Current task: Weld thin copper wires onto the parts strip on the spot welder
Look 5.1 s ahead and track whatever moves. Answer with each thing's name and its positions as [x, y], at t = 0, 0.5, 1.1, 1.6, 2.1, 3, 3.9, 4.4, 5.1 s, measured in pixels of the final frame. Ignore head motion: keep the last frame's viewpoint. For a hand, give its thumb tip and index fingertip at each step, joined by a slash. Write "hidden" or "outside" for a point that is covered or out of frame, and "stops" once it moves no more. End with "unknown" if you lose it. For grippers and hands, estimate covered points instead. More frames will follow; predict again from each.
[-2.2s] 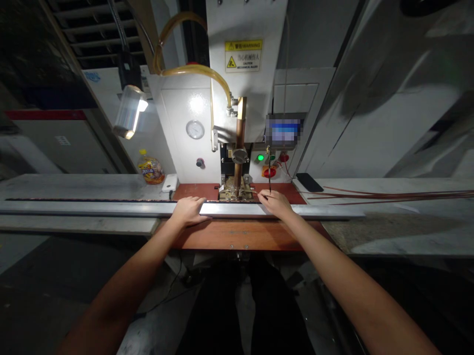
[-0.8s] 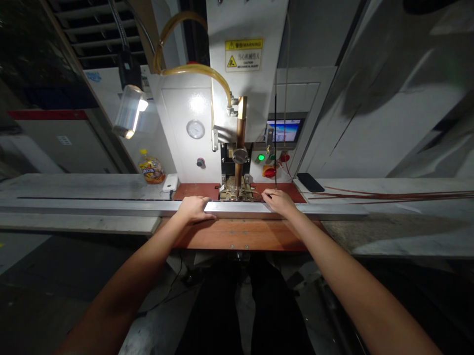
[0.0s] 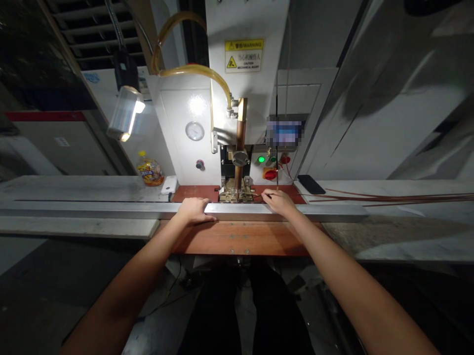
thin black rod tool: [277, 144] [277, 142] [276, 142] [275, 141] [275, 142] [273, 144] [273, 145] [269, 149] [269, 150]
left hand: [217, 220]/[210, 204] [216, 219]/[210, 204] [216, 220]/[209, 203] [206, 222]/[203, 197] [207, 221]/[200, 205] stops
right hand: [264, 195]/[262, 199] [256, 194]/[256, 200] [250, 196]/[250, 201] [250, 197]/[250, 202] [251, 197]/[250, 201] [251, 197]/[250, 202] [251, 199]/[251, 203] stops

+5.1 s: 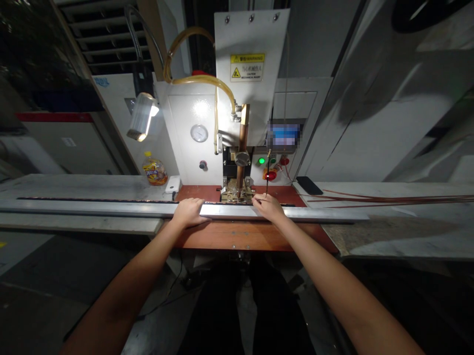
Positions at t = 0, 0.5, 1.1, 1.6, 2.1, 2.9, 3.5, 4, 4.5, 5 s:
thin black rod tool: [269, 152] [269, 152] [270, 152] [272, 151] [272, 151] [273, 150] [276, 149] [277, 147] [282, 141] [276, 144]
left hand: [210, 220]/[204, 206] [212, 220]/[205, 206] [213, 220]/[207, 205] [217, 219]/[210, 206] [218, 220]/[212, 207] [220, 219]/[213, 206] stops
right hand: [254, 199]/[254, 205] [256, 199]/[255, 204] [258, 199]/[258, 204] [261, 199]/[262, 205] [263, 198]/[264, 204] [263, 198]/[263, 202] [263, 197]/[262, 201] [262, 195]/[262, 200] [257, 193]/[255, 198] [251, 196]/[251, 201]

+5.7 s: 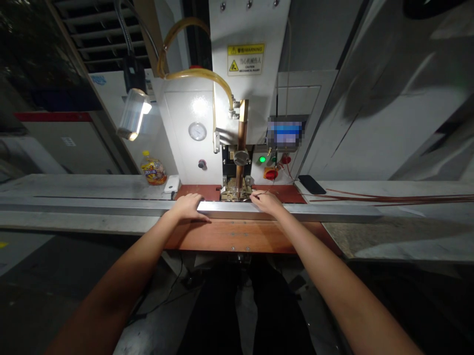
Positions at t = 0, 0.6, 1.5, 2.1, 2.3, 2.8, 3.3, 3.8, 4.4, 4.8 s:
thin black rod tool: [277, 142] [275, 142] [275, 143] [275, 143] [276, 144] [273, 146] [268, 150] stops
right hand: [252, 196]/[250, 200] [251, 196]/[251, 200] [251, 196]/[251, 200] [252, 196]/[251, 200] [252, 196]/[251, 200] [253, 198]/[252, 202] [255, 199]/[255, 204] [255, 199]/[255, 205] [257, 199]/[257, 205] [259, 199]/[259, 205]

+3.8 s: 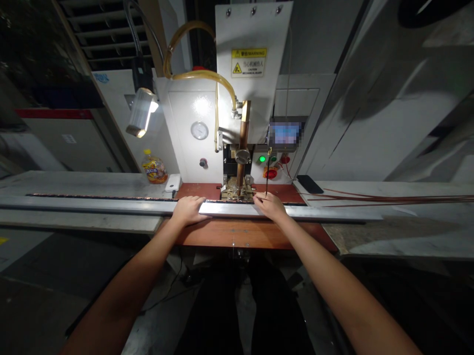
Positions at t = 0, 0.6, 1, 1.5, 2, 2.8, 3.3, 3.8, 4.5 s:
thin black rod tool: [269, 151] [269, 151] [271, 150] [272, 150] [272, 150] [274, 150] [276, 148] [276, 147] [280, 142]
left hand: [211, 217]/[206, 202] [212, 217]/[207, 202] [214, 218]/[210, 201] [216, 218]/[211, 202] [216, 217]/[211, 202] [220, 218]/[214, 202] [222, 217]/[214, 203] stops
right hand: [255, 197]/[255, 203] [257, 197]/[257, 203] [259, 197]/[259, 203] [261, 197]/[262, 204] [262, 197]/[262, 203] [265, 198]/[265, 203] [264, 196]/[263, 199] stops

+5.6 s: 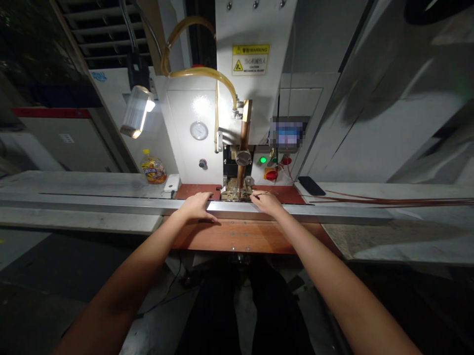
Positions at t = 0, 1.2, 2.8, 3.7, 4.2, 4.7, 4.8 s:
thin black rod tool: [278, 142] [277, 143] [275, 147] [271, 151] stops
left hand: [218, 222]/[215, 194] [213, 217]/[206, 202] unknown
right hand: [251, 196]/[250, 200] [252, 196]/[250, 200] [253, 198]/[252, 202] [255, 199]/[255, 204] stops

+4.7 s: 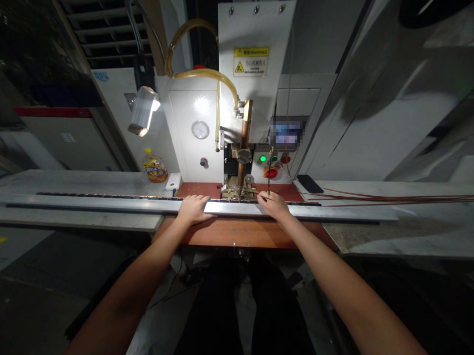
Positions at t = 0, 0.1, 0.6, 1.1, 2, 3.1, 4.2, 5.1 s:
thin black rod tool: [271, 149] [271, 149] [272, 150] [273, 149] [274, 150] [276, 147] [285, 142] [281, 140]

